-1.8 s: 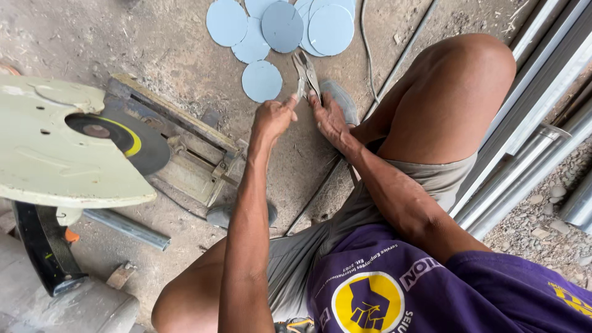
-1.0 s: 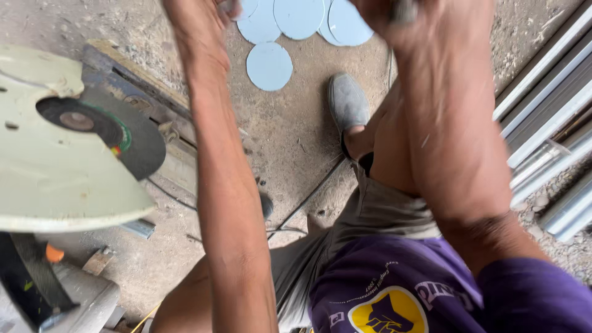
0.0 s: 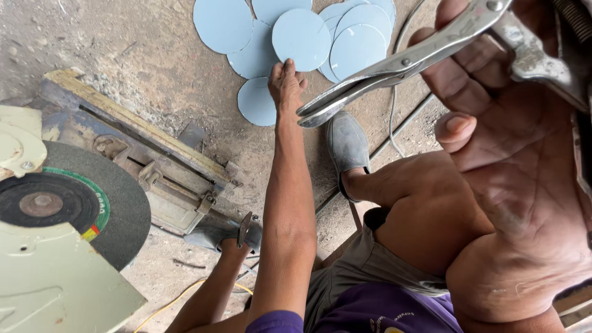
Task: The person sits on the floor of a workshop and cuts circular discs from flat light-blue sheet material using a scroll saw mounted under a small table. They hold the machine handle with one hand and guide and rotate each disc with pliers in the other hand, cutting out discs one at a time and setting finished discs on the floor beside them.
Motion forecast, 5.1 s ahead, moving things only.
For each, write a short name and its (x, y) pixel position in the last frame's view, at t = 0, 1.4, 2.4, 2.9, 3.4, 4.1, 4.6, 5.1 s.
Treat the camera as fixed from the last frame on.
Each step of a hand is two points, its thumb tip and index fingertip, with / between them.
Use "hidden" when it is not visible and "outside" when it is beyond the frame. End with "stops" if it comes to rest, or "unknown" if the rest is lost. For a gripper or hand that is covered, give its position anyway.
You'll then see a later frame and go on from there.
metal locking pliers: (435, 54) (409, 86) (409, 180) (279, 257) (279, 271) (260, 273) (260, 279) (269, 250)
light-blue sheet disc: (302, 40) (276, 101) outside outside outside outside outside outside
left hand: (291, 49)/(295, 54) (262, 98)/(253, 102) (55, 331)/(80, 278) outside outside outside outside outside
right hand: (563, 51)/(492, 23) (575, 94)/(505, 65) (401, 227)/(354, 133) (303, 281)/(268, 250) (300, 296)/(266, 259) (278, 291)/(251, 277) (277, 294)/(244, 279) (272, 274)/(269, 251)

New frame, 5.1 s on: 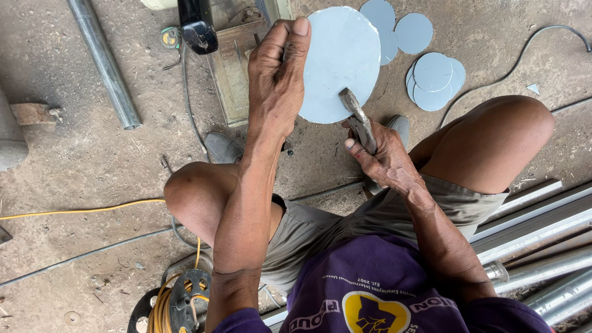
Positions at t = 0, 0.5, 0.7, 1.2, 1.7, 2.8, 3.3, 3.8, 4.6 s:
metal locking pliers: (359, 122) (359, 124) (356, 126) (385, 110) (388, 104) (570, 94) (385, 23) (429, 50) (438, 72)
light-blue sheet disc: (335, 65) (338, 69) (334, 72) (381, 52) (391, 41) hidden outside outside hidden
left hand: (304, 30)/(316, 53) (291, 30)/(313, 52) (241, 22)/(307, 34) (279, 30)/(324, 44) (291, 37)/(320, 48) outside unknown
right hand: (344, 145)/(348, 132) (347, 138)/(353, 129) (349, 137)/(360, 123) (373, 123)/(380, 117) (370, 118)/(379, 123) (591, 68)/(565, 66) (396, 20)/(351, 51) (432, 32)/(404, 49) (425, 54)/(429, 52)

